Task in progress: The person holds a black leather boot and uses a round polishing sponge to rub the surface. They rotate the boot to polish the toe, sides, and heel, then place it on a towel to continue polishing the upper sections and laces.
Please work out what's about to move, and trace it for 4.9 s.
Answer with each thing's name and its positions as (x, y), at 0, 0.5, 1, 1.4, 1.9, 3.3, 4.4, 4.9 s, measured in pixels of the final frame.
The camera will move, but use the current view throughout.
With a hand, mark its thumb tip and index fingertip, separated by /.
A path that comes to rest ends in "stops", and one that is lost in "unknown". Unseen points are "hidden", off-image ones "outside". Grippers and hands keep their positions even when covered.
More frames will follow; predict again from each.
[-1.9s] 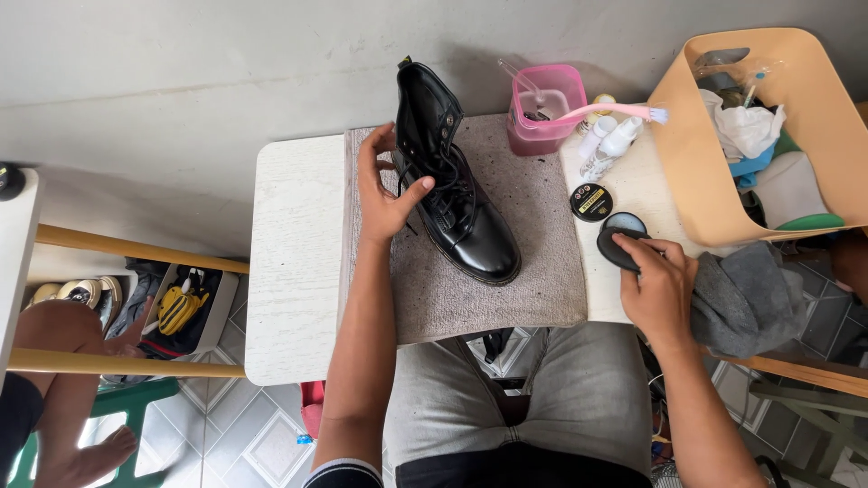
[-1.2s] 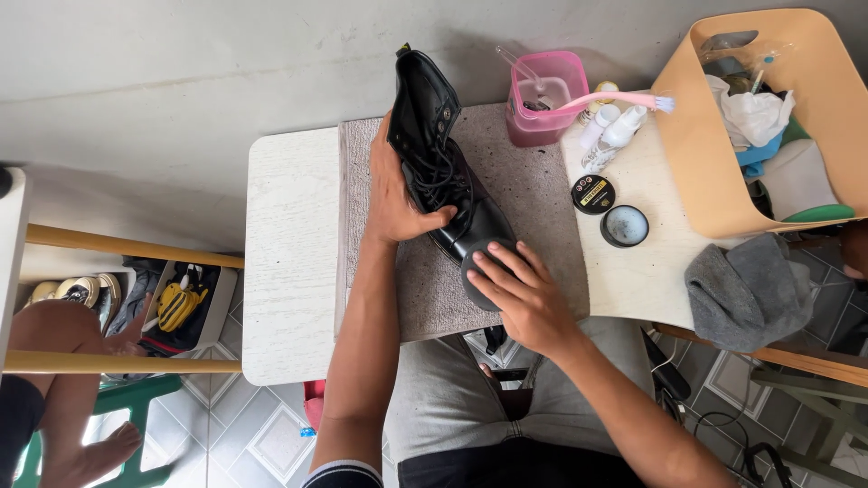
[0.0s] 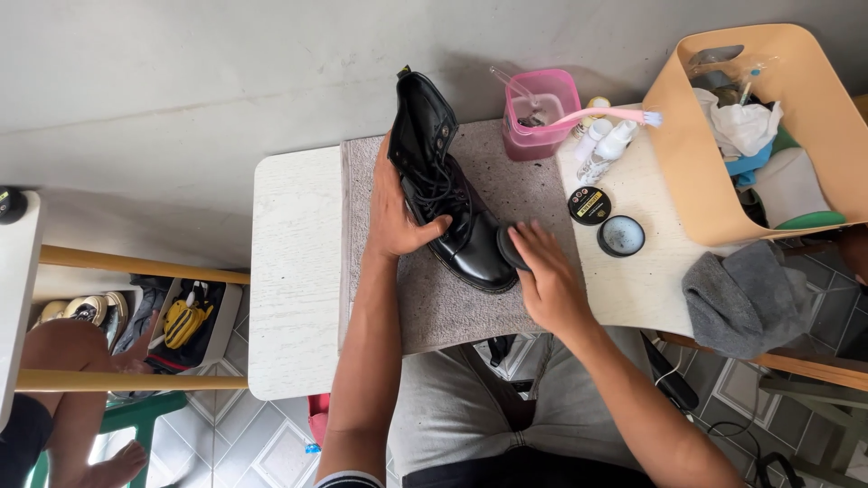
round dark polishing sponge: (513, 247) (483, 270) (498, 255) (489, 249) (497, 297) (443, 271) (496, 300) (499, 230)
left hand: (453, 217)/(399, 128) (441, 215)/(395, 137) (437, 218)/(398, 141) (439, 219)/(406, 144) (442, 219)/(408, 139) (391, 189)/(387, 161) stops
right hand: (520, 262)/(508, 230) (494, 287)/(463, 269) (499, 273)/(471, 255) (497, 268)/(466, 251) (508, 317)/(478, 303) (446, 288)/(419, 271) (503, 317)/(484, 290) (504, 245)/(493, 216)

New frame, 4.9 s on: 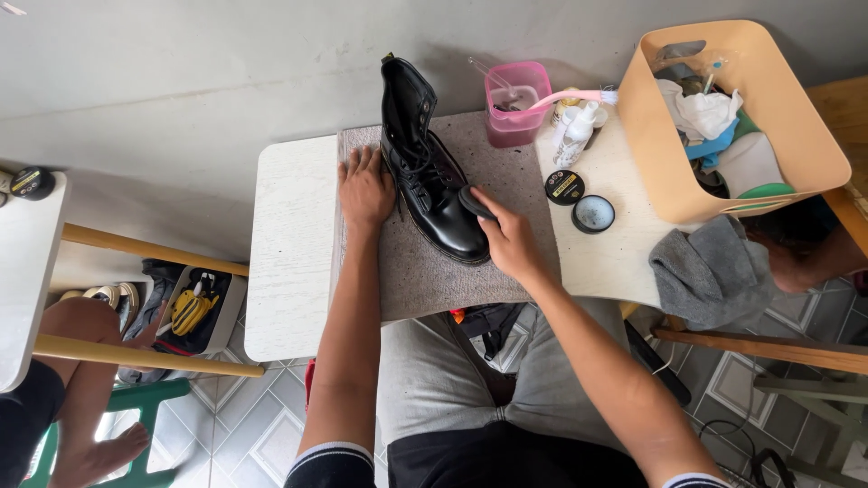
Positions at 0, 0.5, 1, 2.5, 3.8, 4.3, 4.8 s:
round dark polishing sponge: (476, 203) (431, 269) (427, 281) (435, 287) (447, 243) (440, 234) (431, 239)
right hand: (480, 217)/(470, 190) (437, 285)/(417, 258) (441, 301)/(413, 281) (444, 302)/(416, 284) (467, 256)/(438, 236) (454, 247)/(428, 226) (437, 255)/(418, 231)

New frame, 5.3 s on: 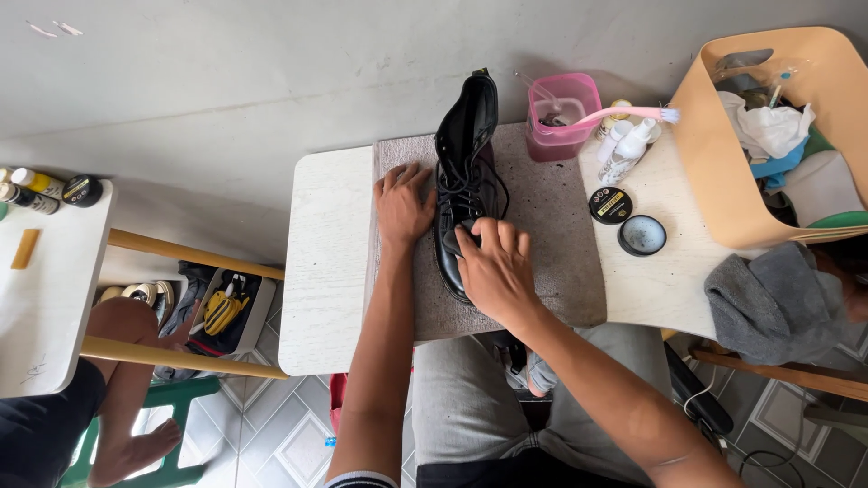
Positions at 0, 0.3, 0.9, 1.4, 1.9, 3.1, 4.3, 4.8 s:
round dark polishing sponge: (464, 237) (464, 245) (468, 246) (485, 263) (475, 256) (498, 241) (479, 338) (474, 182)
right hand: (463, 260)/(459, 233) (467, 276)/(456, 247) (476, 263)/(473, 257) (478, 286)/(469, 270) (475, 283)/(464, 265) (498, 258)/(483, 241) (489, 338)/(468, 321) (486, 209)/(477, 173)

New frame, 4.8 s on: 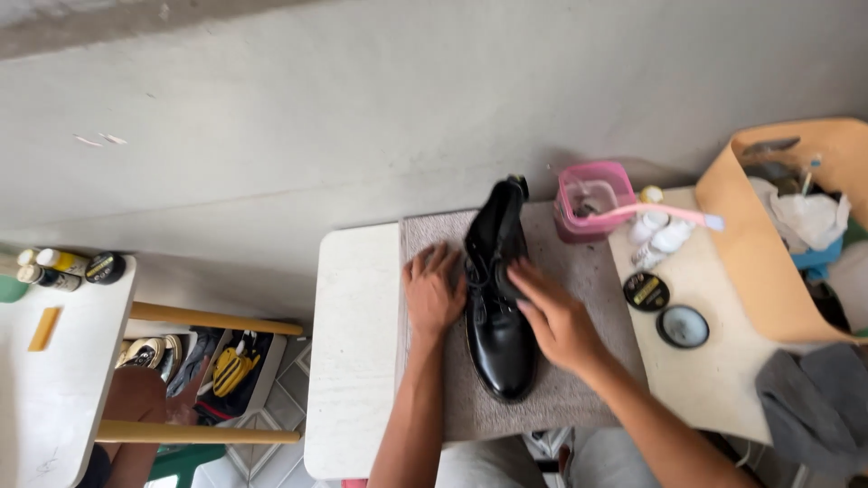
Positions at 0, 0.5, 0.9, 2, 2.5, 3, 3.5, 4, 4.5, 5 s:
round dark polishing sponge: (509, 277) (516, 335) (529, 399) (579, 271) (534, 381) (527, 369) (519, 383) (529, 367) (545, 375) (580, 343)
right hand: (521, 304)/(512, 269) (535, 359)/(511, 334) (546, 392)/(523, 379) (576, 276)/(577, 254) (555, 402)/(519, 373) (541, 387)/(515, 362) (528, 400)/(504, 380) (544, 384)/(523, 356) (563, 391)/(541, 364) (585, 357)/(580, 326)

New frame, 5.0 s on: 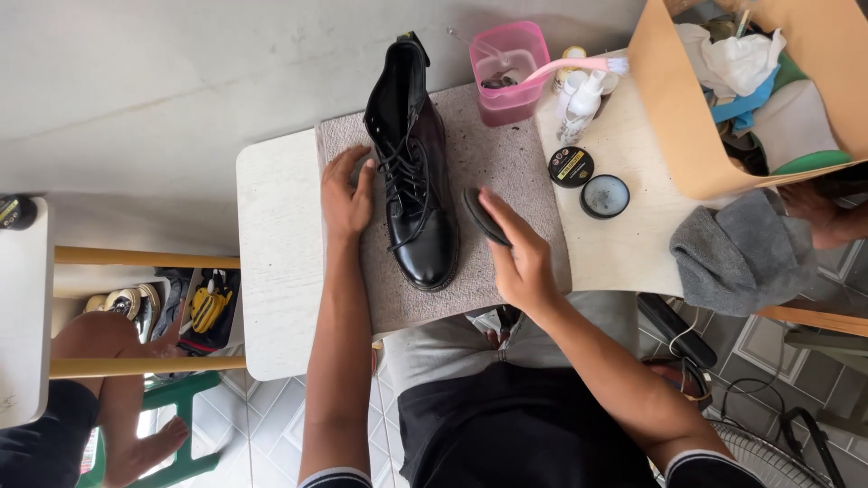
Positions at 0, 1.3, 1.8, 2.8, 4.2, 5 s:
black leather boot: (412, 165) (425, 207) (447, 226) (456, 244) (452, 258) (451, 256)
round dark polishing sponge: (484, 217) (585, 208) (543, 215) (563, 245) (603, 211) (565, 207)
left hand: (369, 160)/(371, 147) (331, 153)/(358, 158) (382, 179)/(405, 189) (438, 213)/(448, 245) (502, 270)/(496, 227) (459, 293)/(424, 250)
right hand: (492, 231)/(481, 197) (588, 221)/(593, 192) (557, 248)/(542, 210) (571, 258)/(564, 228) (611, 227)/(621, 195) (566, 219)/(561, 186)

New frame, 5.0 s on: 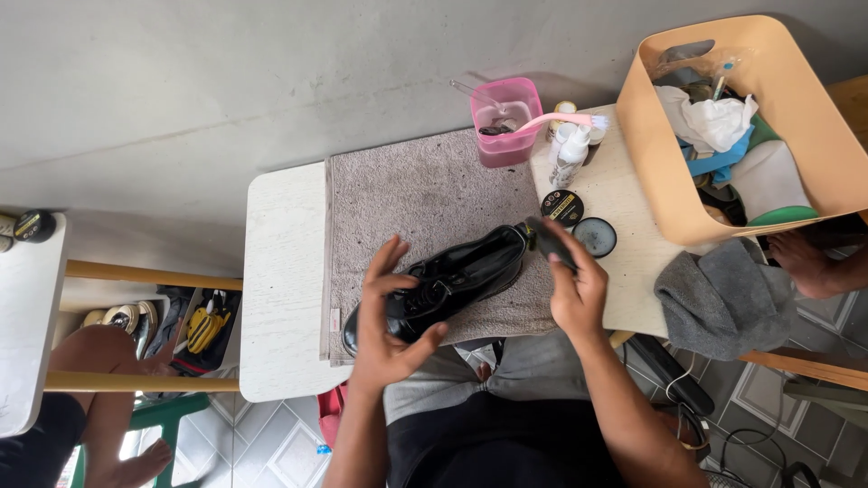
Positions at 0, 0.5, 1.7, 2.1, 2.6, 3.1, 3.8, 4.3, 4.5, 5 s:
black leather boot: (441, 286) (441, 286) (451, 234) (477, 243) (479, 243) (493, 254) (526, 266) (536, 279) (529, 284) (538, 301)
round dark polishing sponge: (552, 245) (525, 273) (502, 286) (455, 362) (494, 327) (472, 350) (473, 338) (492, 368) (496, 317) (519, 275)
left hand: (447, 321)/(415, 279) (408, 356)/(337, 290) (422, 330)/(350, 307) (423, 341)/(387, 308) (459, 347)/(376, 299) (452, 351)/(397, 307) (502, 401)/(435, 334) (487, 416)/(457, 345) (495, 420)/(453, 344) (501, 419)/(462, 350)
right hand: (553, 256)/(548, 225) (524, 284)/(533, 254) (525, 310)/(519, 272) (486, 387)/(453, 361) (526, 355)/(483, 345) (508, 387)/(461, 372) (506, 361)/(460, 351) (534, 407)/(483, 401) (521, 342)/(477, 330) (529, 293)/(495, 276)

